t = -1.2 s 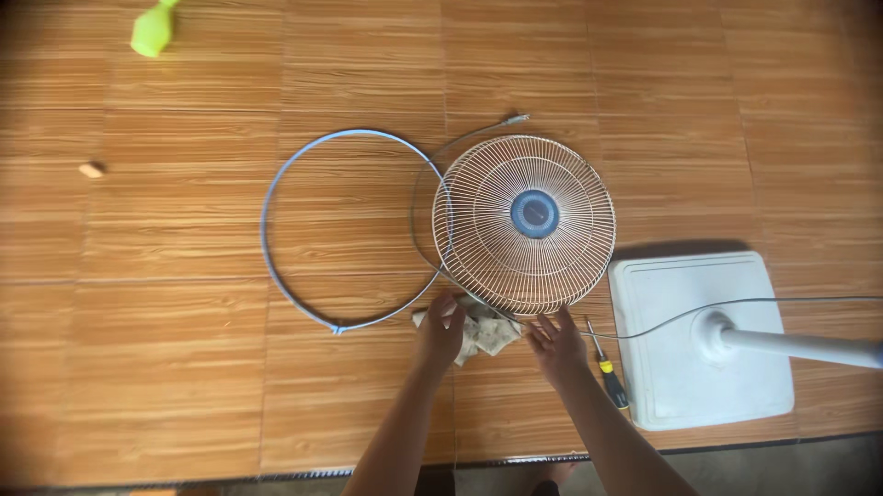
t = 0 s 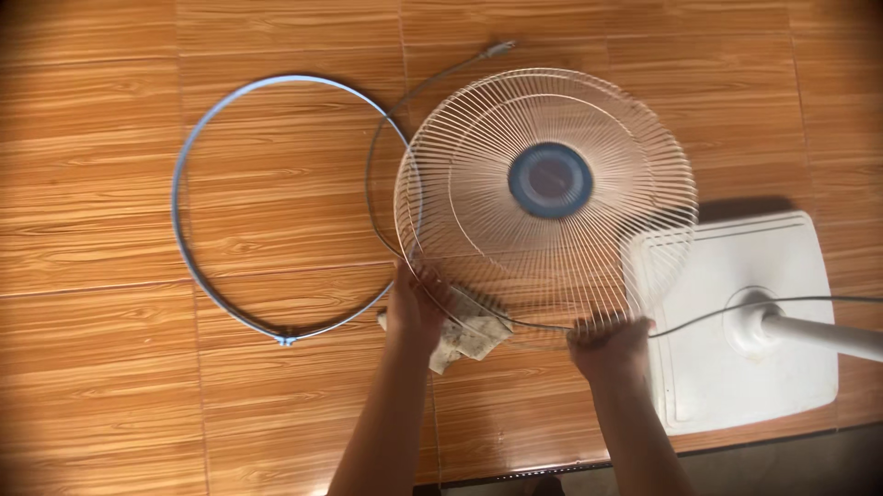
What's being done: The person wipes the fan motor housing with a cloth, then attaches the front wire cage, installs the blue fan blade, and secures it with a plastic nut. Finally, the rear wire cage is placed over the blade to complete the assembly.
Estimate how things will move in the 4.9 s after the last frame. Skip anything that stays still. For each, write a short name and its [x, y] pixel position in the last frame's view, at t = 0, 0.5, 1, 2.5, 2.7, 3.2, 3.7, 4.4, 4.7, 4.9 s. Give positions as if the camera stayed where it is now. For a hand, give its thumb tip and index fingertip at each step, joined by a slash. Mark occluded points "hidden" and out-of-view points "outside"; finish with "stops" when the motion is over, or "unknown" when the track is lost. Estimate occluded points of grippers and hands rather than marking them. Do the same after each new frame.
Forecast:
white wire fan cage with blue hub: [548, 197] [609, 222] [638, 215] hidden hidden hidden hidden hidden hidden hidden
blue plastic rim ring: [297, 209] [297, 209] [182, 180] hidden hidden hidden hidden hidden hidden hidden
left hand: [399, 263]/[430, 271] [361, 330]/[341, 284] [212, 281]/[216, 269] unknown
right hand: [653, 318]/[615, 319] [728, 371]/[681, 354] [783, 382]/[724, 359] unknown

